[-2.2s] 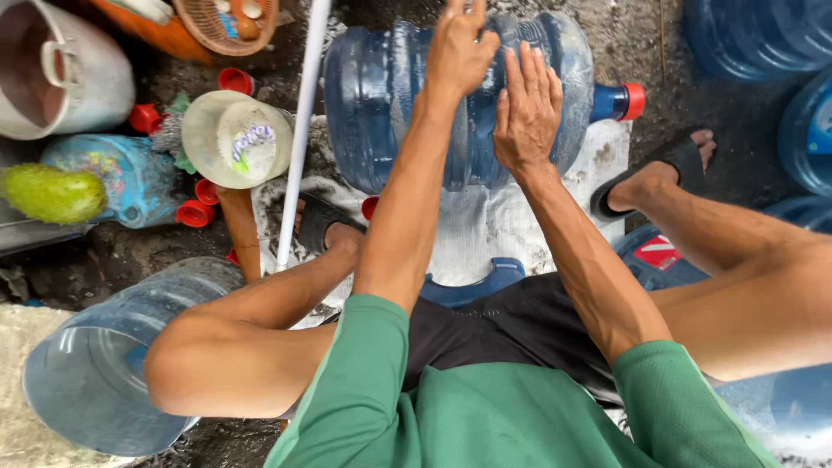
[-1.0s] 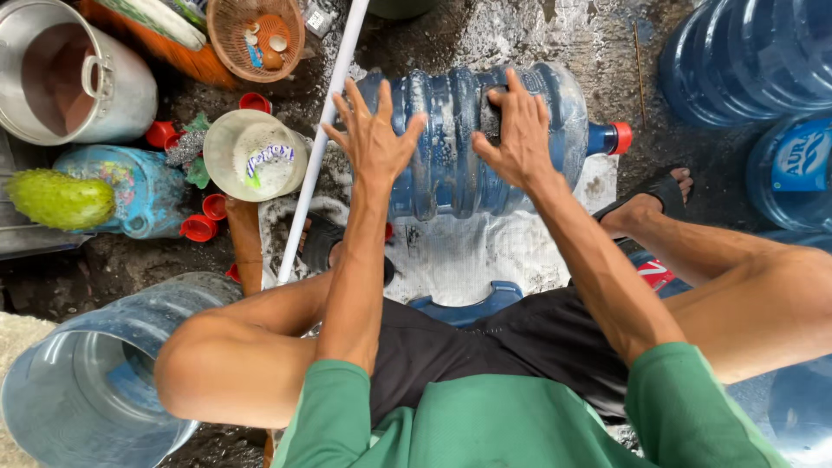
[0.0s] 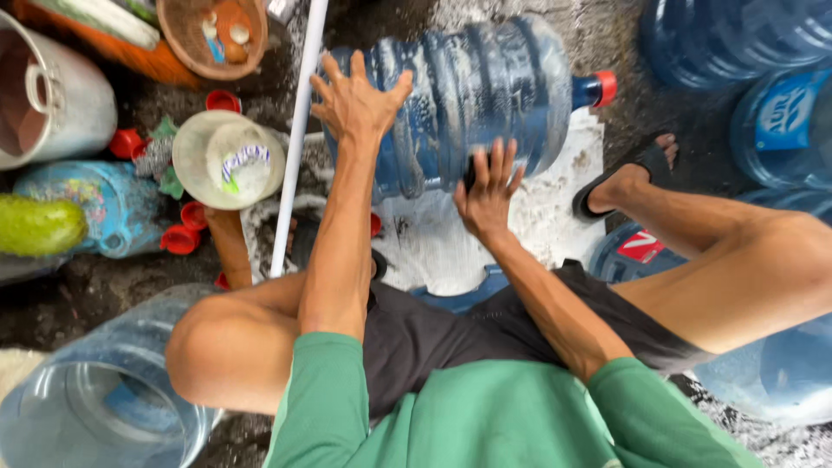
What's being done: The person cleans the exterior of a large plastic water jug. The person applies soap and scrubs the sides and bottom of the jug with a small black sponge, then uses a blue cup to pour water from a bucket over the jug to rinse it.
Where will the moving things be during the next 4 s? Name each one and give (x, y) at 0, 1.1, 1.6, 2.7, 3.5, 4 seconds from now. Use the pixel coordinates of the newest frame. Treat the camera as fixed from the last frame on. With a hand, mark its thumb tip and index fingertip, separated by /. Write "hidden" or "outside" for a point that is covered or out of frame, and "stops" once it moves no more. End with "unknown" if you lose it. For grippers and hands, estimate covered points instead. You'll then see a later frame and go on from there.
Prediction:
small black scrubbing brush: (472, 172) (471, 166) hidden (423, 157) (422, 47) (424, 154)
left hand: (407, 77)/(356, 54) (405, 67)/(352, 48) (402, 61)/(351, 44) (358, 75)/(330, 52) (355, 87)/(337, 62) (357, 103)/(342, 79)
right hand: (463, 176)/(479, 144) (463, 164)/(480, 135) (439, 142)/(451, 110) (417, 171)/(425, 143) (400, 83)/(399, 45) (419, 180)/(418, 147)

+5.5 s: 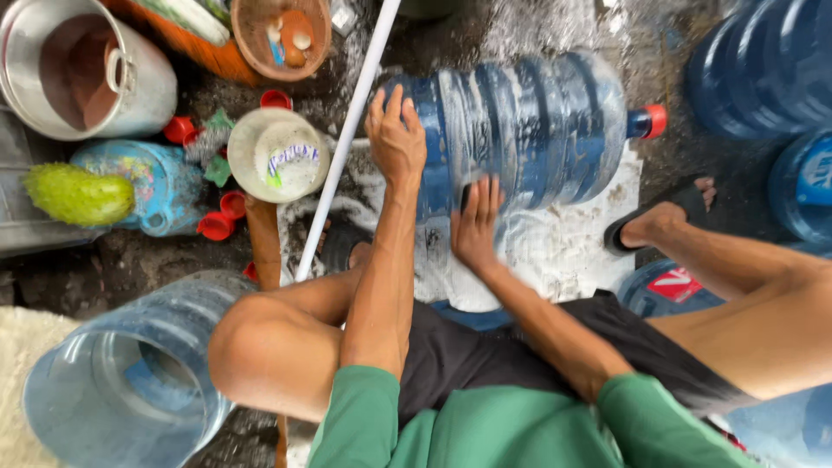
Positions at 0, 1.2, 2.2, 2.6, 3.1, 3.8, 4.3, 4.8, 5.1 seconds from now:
large blue water jug with red cap: (504, 137) (510, 127) (509, 125) (514, 123) (511, 121) (512, 115) (507, 119) (511, 120) (506, 115)
small black scrubbing brush: (468, 198) (485, 149) (539, 134) (526, 42) (539, 172) (550, 133) (558, 153) (546, 36) (585, 165)
right hand: (455, 204)/(471, 179) (471, 173)/(487, 140) (525, 155)/(551, 121) (514, 72)/(515, 41) (522, 183)/(537, 160) (533, 150)/(549, 124) (545, 162)/(558, 136) (540, 64)/(540, 31) (567, 178)/(610, 150)

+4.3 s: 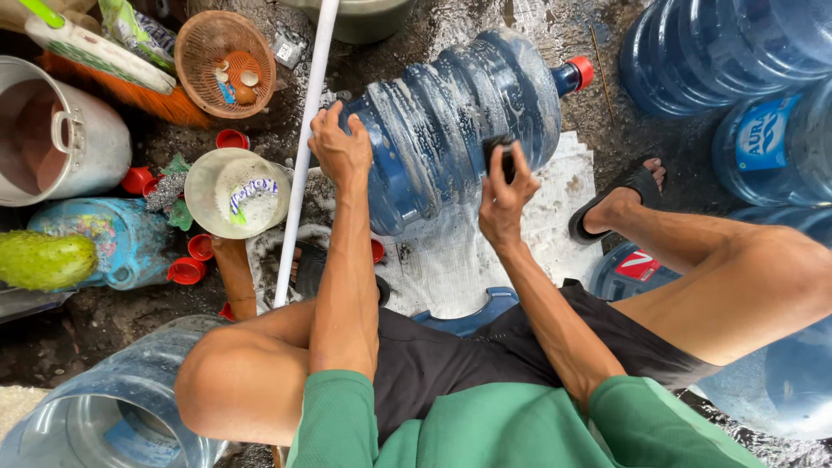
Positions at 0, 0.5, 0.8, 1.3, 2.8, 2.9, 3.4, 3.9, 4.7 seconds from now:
large blue water jug with red cap: (452, 130) (456, 131) (451, 127) (444, 133) (447, 133) (451, 136) (456, 141) (465, 166) (463, 150)
small black scrubbing brush: (501, 156) (475, 50) (530, 163) (554, 102) hidden (366, 130) (362, 161) (373, 90) hidden
left hand: (353, 118)/(340, 104) (357, 123)/(343, 108) (355, 119)/(336, 105) (355, 135)/(320, 114) (381, 119)/(335, 93) (385, 126)/(335, 98) (381, 148)/(326, 126) (389, 92)/(367, 75) (427, 105)/(411, 70)
right hand: (491, 166)/(497, 140) (474, 76)/(468, 46) (516, 178)/(550, 146) (542, 115)/(551, 73) (429, 200)/(413, 123) (456, 144)/(467, 100) (568, 87)/(551, 90) (564, 128)/(569, 135) (438, 205)/(448, 105)

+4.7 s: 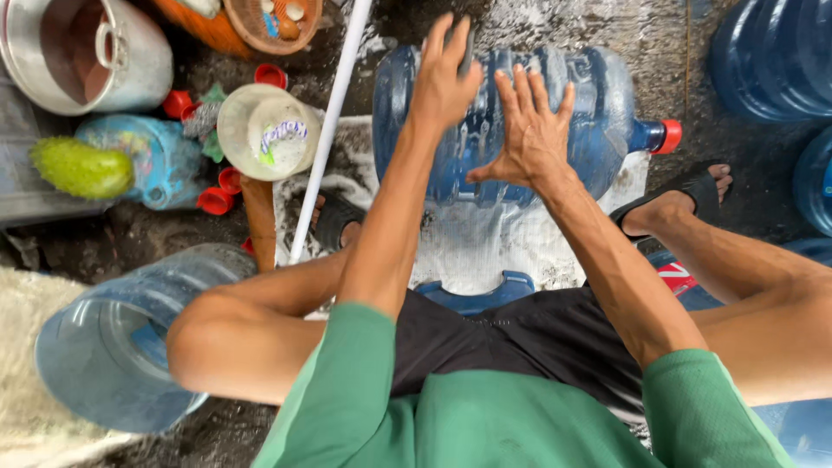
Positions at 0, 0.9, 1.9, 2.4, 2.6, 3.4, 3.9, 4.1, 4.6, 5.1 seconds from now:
large blue water jug with red cap: (504, 126) (503, 123) (506, 113) (505, 111) (510, 106) (501, 120) (501, 133) (506, 126) (480, 100) (481, 92)
small black scrubbing brush: hidden hidden hidden hidden hidden (379, 166) (289, 129) (292, 132) (526, 74) (526, 125)
left hand: (475, 69)/(465, 25) (496, 151)/(493, 111) (481, 196)/(486, 178) (490, 137)/(489, 100) (443, 121)/(431, 84) (388, 161)/(349, 146) (309, 138)/(280, 120) (298, 132)/(283, 124) (539, 85)/(524, 35) (532, 142)/(534, 111)
right hand: (467, 181)/(498, 72) (504, 187)/(522, 79) (512, 165)/(522, 53) (514, 162)/(522, 51) (510, 168)/(521, 60) (537, 102)/(545, 54) (639, 128)/(619, 130) (649, 118)/(635, 119) (655, 84)/(636, 112) (635, 131)/(615, 153)

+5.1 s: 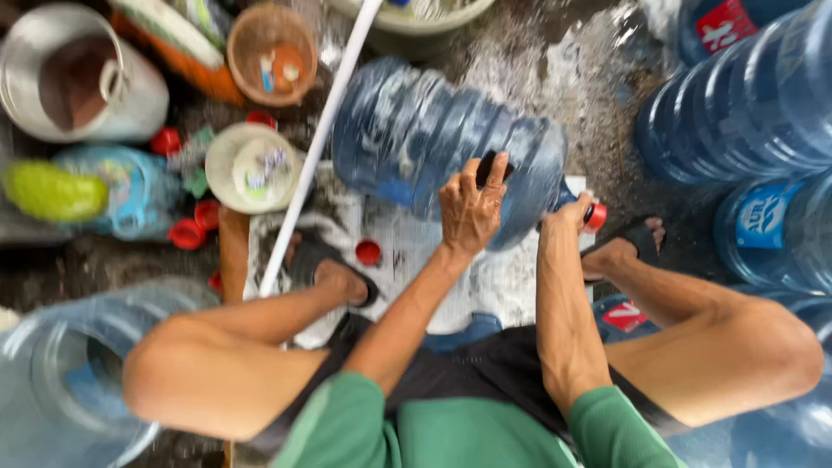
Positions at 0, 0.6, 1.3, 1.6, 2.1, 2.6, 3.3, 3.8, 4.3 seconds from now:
large blue water jug with red cap: (452, 149) (454, 153) (467, 159) (470, 152) (466, 152) (467, 161) (450, 162) (445, 166) (458, 166)
small black scrubbing brush: (491, 169) (454, 173) (462, 118) (464, 221) (420, 165) (386, 157) (359, 110) (358, 137) (358, 167)
left hand: (497, 184)/(497, 157) (465, 179)/(474, 162) (473, 132)/(477, 102) (461, 218)/(471, 208) (416, 180)/(416, 167) (395, 181)/(390, 151) (361, 116)/(363, 99) (357, 124)/(352, 104) (368, 180)/(354, 159)
right hand: (583, 184)/(568, 205) (584, 192)/(594, 212) (500, 133)/(499, 113) (501, 129)/(497, 111) (498, 130)/(494, 113) (491, 135)/(487, 113) (402, 178)/(401, 147) (401, 169)/(396, 143) (404, 155)/(398, 133)

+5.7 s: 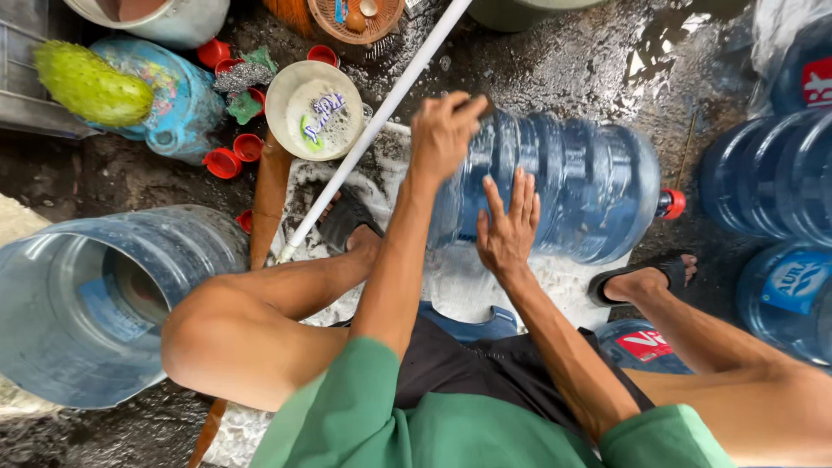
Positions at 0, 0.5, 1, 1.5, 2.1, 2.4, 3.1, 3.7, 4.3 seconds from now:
large blue water jug with red cap: (539, 185) (541, 180) (562, 192) (639, 157) (664, 110) (642, 109) (623, 112) (654, 83) (628, 90)
small black scrubbing brush: (477, 108) (432, 145) (427, 177) (464, 80) hidden hidden hidden (684, 91) (559, 63)
left hand: (475, 123)/(484, 104) (437, 139)/(434, 135) (429, 164)/(434, 172) (477, 82)/(483, 54) (720, 189)/(775, 136) (702, 86)/(757, 87) unknown
right hand: (482, 207)/(487, 177) (469, 223)/(507, 181) (463, 217)/(506, 164) (772, 195)/(783, 116) (794, 140)/(815, 88) (772, 118)/(815, 69) (763, 125)/(809, 43) (810, 81)/outside (768, 74)/(820, 28)

